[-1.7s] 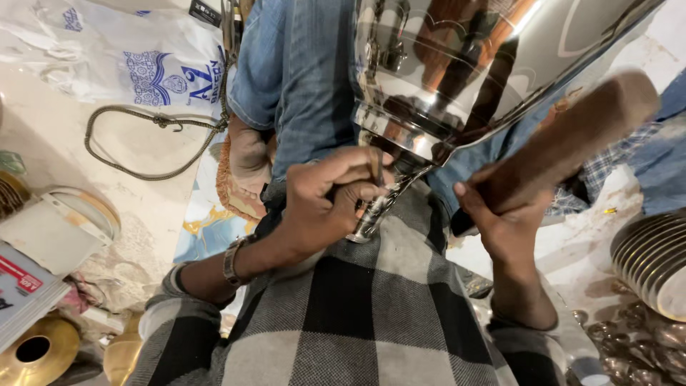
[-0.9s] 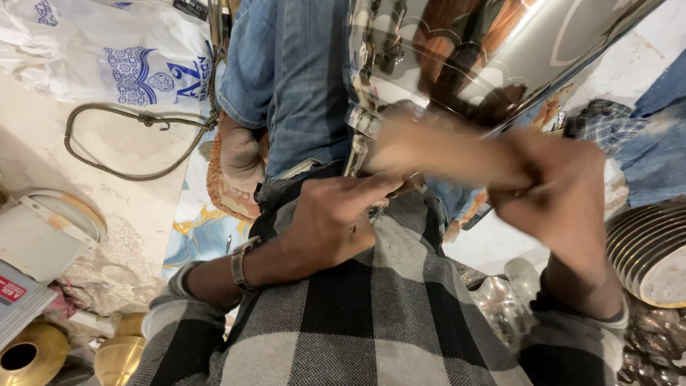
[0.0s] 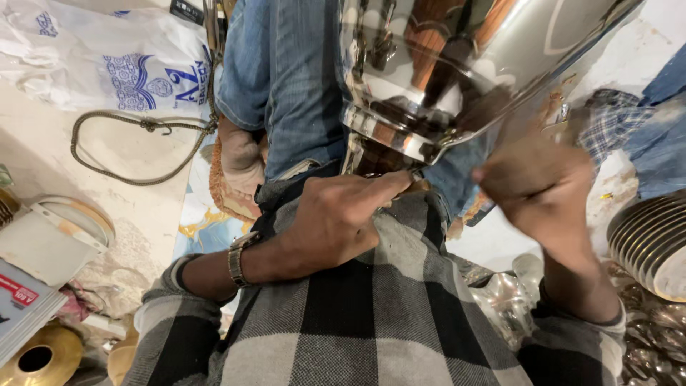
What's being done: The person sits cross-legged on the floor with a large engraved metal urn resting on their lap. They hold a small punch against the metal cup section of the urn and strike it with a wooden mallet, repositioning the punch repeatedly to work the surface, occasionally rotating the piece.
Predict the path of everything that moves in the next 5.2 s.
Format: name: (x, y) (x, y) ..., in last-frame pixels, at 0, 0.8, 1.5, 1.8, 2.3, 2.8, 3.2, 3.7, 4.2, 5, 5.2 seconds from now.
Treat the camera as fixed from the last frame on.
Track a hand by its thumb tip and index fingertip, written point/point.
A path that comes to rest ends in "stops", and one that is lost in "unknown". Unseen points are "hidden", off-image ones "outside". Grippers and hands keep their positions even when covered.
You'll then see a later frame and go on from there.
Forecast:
wooden mallet stick: (531, 145) (455, 178) (575, 175) (538, 199) (540, 304) (501, 223) (530, 197) (528, 155) (524, 240) (473, 261) (482, 261)
small metal punch: (413, 182) (420, 184) (426, 185) (455, 218) (434, 231) (431, 220) (432, 203) (421, 201) (432, 218) (423, 243) (428, 243)
left hand: (369, 212)/(404, 173) (372, 214)/(400, 182) (403, 185)/(440, 177) (408, 180)/(463, 204) (409, 197)/(450, 222) (393, 188)/(447, 196) (387, 191)/(428, 187) (383, 188)/(427, 191) (387, 191)/(442, 205) (407, 212)/(435, 236) (406, 207)/(432, 232)
right hand: (483, 182)/(489, 174) (501, 206)/(498, 183) (456, 212)/(471, 207) (453, 215)/(462, 211) (462, 249)/(474, 254) (495, 224)/(501, 228) (507, 215)/(512, 206) (462, 203)/(475, 196) (458, 236)/(467, 266) (456, 240)/(459, 245) (460, 232)/(463, 237)

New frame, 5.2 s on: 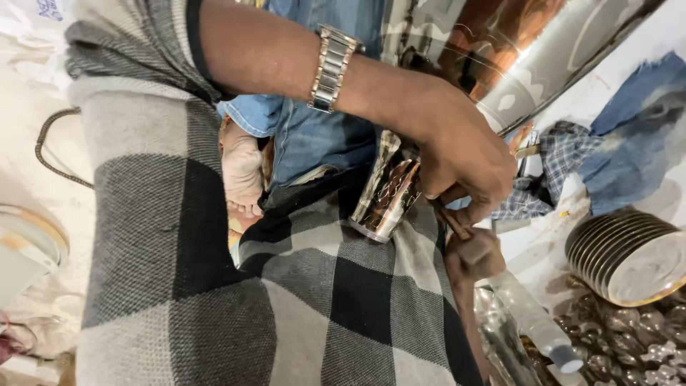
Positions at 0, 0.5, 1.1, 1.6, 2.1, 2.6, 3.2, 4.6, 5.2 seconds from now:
wooden mallet stick: (480, 252) (505, 288) (501, 218) (547, 159) (478, 92) (505, 150) (526, 278) (594, 228) (569, 68)
small metal punch: (452, 220) (445, 214) (450, 184) (428, 156) (377, 138) (428, 177) (426, 204) (421, 180) (392, 152)
left hand: (431, 186)/(455, 209) (437, 181)/(455, 201) (437, 154)/(472, 169) (389, 151)/(430, 140) (370, 134)/(382, 115) (386, 164)/(442, 166) (416, 180)/(431, 200) (383, 160)/(428, 164) (368, 156)/(395, 127)
right hand: (459, 225)/(462, 230) (465, 229)/(459, 242) (486, 217)/(492, 221) (523, 211)/(523, 206) (545, 150)/(540, 126) (446, 195)/(457, 188) (464, 237)/(468, 244) (513, 226)/(530, 225) (531, 140)/(543, 144)

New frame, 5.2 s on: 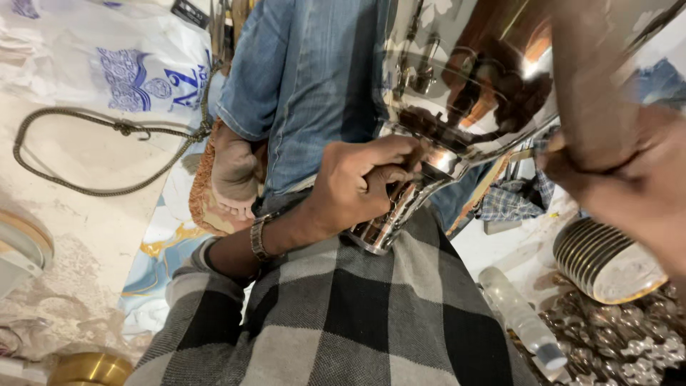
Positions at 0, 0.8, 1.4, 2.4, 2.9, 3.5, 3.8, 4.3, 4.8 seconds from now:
wooden mallet stick: (592, 86) (537, 195) (498, 246) (527, 171) (503, 169) (574, 266) (544, 214) (530, 159) (532, 185)
small metal punch: (412, 164) (447, 186) (444, 211) (435, 174) (425, 179) (441, 209) (446, 153) (437, 164) (456, 181)
left hand: (386, 167)/(416, 140) (397, 195)/(449, 167) (413, 222)/(457, 208) (403, 185)/(436, 162) (401, 178)/(442, 156) (412, 196)/(463, 196) (419, 155)/(455, 142) (407, 161)/(437, 144) (423, 181)/(468, 159)
right hand: (549, 155)/(560, 159) (530, 226)/(534, 208) (495, 252)/(504, 246) (552, 226)/(550, 213) (548, 206)/(553, 197) (530, 247)/(546, 245) (490, 236)/(500, 232) (511, 231)/(556, 184) (580, 263)/(589, 201)

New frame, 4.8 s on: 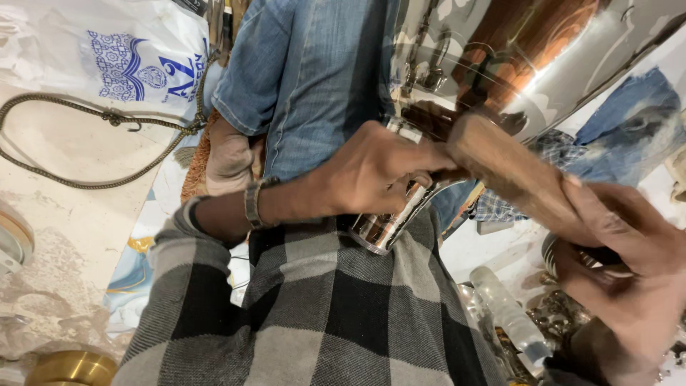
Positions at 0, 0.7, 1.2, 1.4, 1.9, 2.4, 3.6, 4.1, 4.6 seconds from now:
wooden mallet stick: (525, 180) (544, 252) (533, 199) (550, 158) (549, 75) (544, 77) (639, 229) (596, 103) (523, 31)
small metal punch: (448, 175) (452, 194) (451, 173) (444, 159) (420, 133) (432, 139) (477, 162) (468, 128) (431, 114)
left hand: (415, 174)/(462, 151) (434, 162)/(479, 181) (412, 163)/(468, 147) (418, 157)/(450, 143) (397, 144)/(421, 113) (407, 136)/(434, 120) (440, 170)/(493, 158) (449, 142)/(473, 117) (422, 125)/(442, 105)
right hand: (572, 260)/(583, 196) (519, 252)/(553, 253) (544, 239)/(576, 203) (579, 235)/(601, 166) (621, 166)/(584, 130) (573, 177)/(564, 112) (588, 232)/(603, 213) (639, 194)/(637, 128) (609, 102)/(534, 39)

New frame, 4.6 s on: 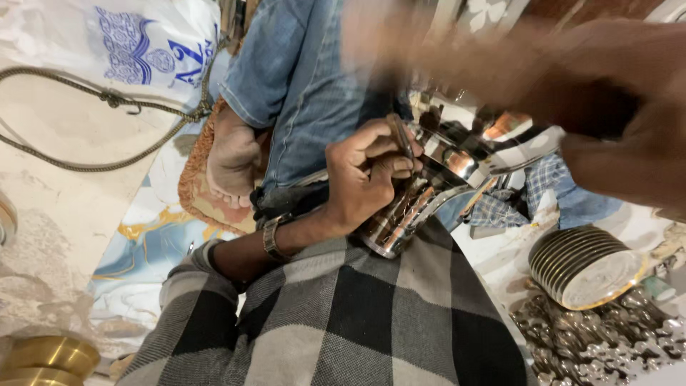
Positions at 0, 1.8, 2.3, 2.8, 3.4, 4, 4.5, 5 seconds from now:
large engraved shiny metal urn: (514, 80) (453, 113) (436, 116) (442, 112) (424, 113) stops
wooden mallet stick: (488, 70) (561, 174) (434, 188) (427, 190) (485, 160) (394, 182) (443, 146) (425, 219)
small metal punch: (402, 139) hidden hidden hidden (349, 190) (356, 201) (361, 209) (372, 220)
right hand: (564, 144)/(497, 78) (548, 154)/(520, 161) (521, 124)/(497, 95) (470, 145)/(467, 146) (443, 212)/(455, 194) (472, 213)/(461, 176) (464, 229)/(461, 205) (442, 248)/(445, 239)

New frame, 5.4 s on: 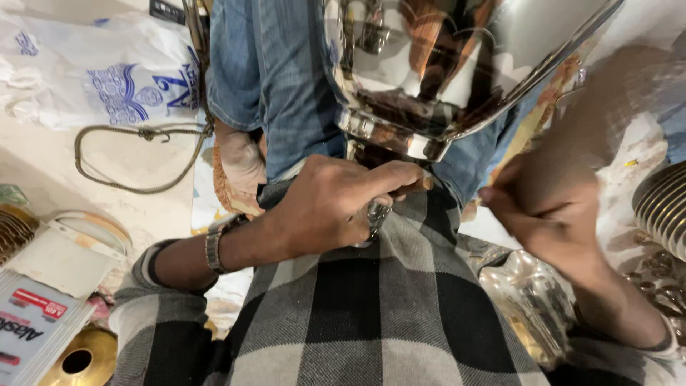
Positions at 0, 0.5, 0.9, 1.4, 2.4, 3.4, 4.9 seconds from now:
wooden mallet stick: (579, 129) (514, 129) (498, 163) (492, 191) (445, 144) (503, 173) (456, 164)
small metal punch: (416, 184) (424, 186) (431, 206) (406, 194) hidden (443, 206) hidden
left hand: (369, 198)/(399, 184) (375, 182)/(424, 167) (390, 179)/(442, 184) (374, 181)/(424, 171) (357, 194)/(369, 177) (402, 183)/(454, 186) (368, 208)/(397, 163)
right hand: (494, 196)/(493, 191) (478, 195)/(486, 184) (468, 208)/(481, 198) (523, 214)/(520, 211) (528, 182)/(522, 165) (458, 214)/(467, 207) (528, 199)/(510, 170)

